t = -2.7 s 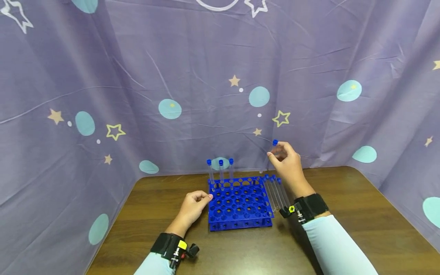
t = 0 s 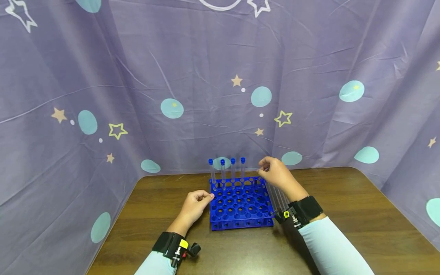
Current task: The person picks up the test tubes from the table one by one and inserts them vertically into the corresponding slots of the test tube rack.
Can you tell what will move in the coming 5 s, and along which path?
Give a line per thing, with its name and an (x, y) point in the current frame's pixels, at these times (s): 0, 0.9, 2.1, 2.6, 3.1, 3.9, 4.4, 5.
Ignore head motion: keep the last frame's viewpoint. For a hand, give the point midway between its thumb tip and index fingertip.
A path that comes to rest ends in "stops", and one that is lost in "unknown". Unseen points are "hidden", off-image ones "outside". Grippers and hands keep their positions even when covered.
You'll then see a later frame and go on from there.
right hand: (254, 169) (275, 175) (279, 182) (280, 183) (280, 184) (280, 185) (281, 184) (281, 181)

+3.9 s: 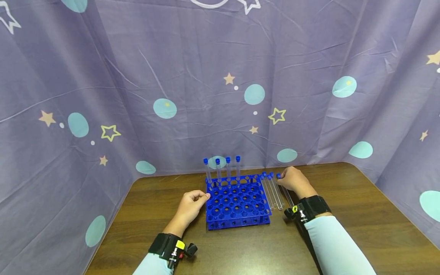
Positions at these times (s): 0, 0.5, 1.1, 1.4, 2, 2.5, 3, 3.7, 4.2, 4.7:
clear test tube with blue cap: (285, 191) (286, 190) (286, 189) (285, 187) (276, 173) (271, 162) (265, 158) (254, 161) (249, 167) (248, 172)
right hand: (276, 183) (277, 182) (276, 178) (275, 175) (268, 158) (267, 148) (264, 148) (252, 151) (245, 157) (242, 162)

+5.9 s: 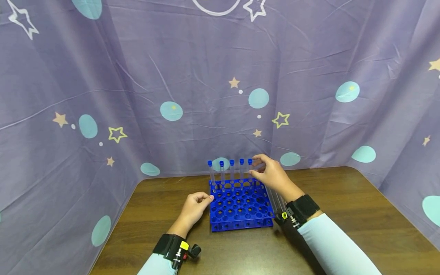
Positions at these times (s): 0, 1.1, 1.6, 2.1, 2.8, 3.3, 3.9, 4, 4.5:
right hand: (246, 166) (268, 172) (277, 177) stops

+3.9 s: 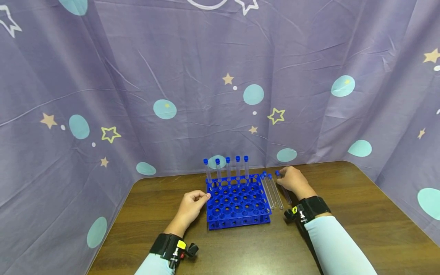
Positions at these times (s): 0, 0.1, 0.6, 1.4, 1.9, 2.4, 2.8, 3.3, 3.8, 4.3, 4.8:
clear test tube with blue cap: (285, 189) (285, 189) (284, 187) (276, 166) (267, 160) (259, 158) (257, 163) (256, 170) stops
right hand: (275, 177) (275, 178) (275, 176) (270, 152) (263, 148) (256, 148) (254, 153) (252, 161) (253, 165) (251, 167) (253, 172)

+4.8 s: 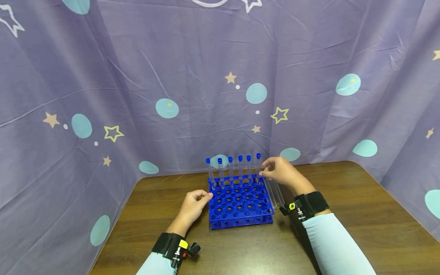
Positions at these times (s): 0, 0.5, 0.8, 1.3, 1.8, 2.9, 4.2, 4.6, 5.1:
clear test tube with blue cap: hidden hidden hidden hidden (207, 199) (207, 199) (202, 192) (197, 183) (195, 171)
left hand: (206, 198) (206, 198) (206, 198) (206, 199) (201, 193) (203, 192) (197, 188) (192, 177) (190, 167)
right hand: (256, 172) (256, 184) stops

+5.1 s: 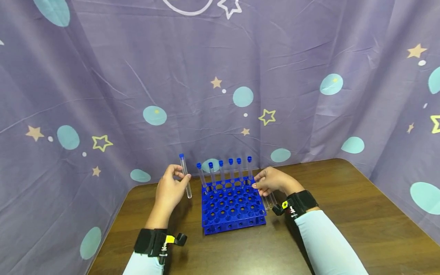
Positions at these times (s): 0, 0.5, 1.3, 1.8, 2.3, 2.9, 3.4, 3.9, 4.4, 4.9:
clear test tube with blue cap: (186, 176) (194, 176) (204, 186) stops
left hand: (181, 173) (191, 174) (199, 185) (200, 189) (200, 189) (200, 191) (194, 197) (197, 200) (199, 203) (199, 205)

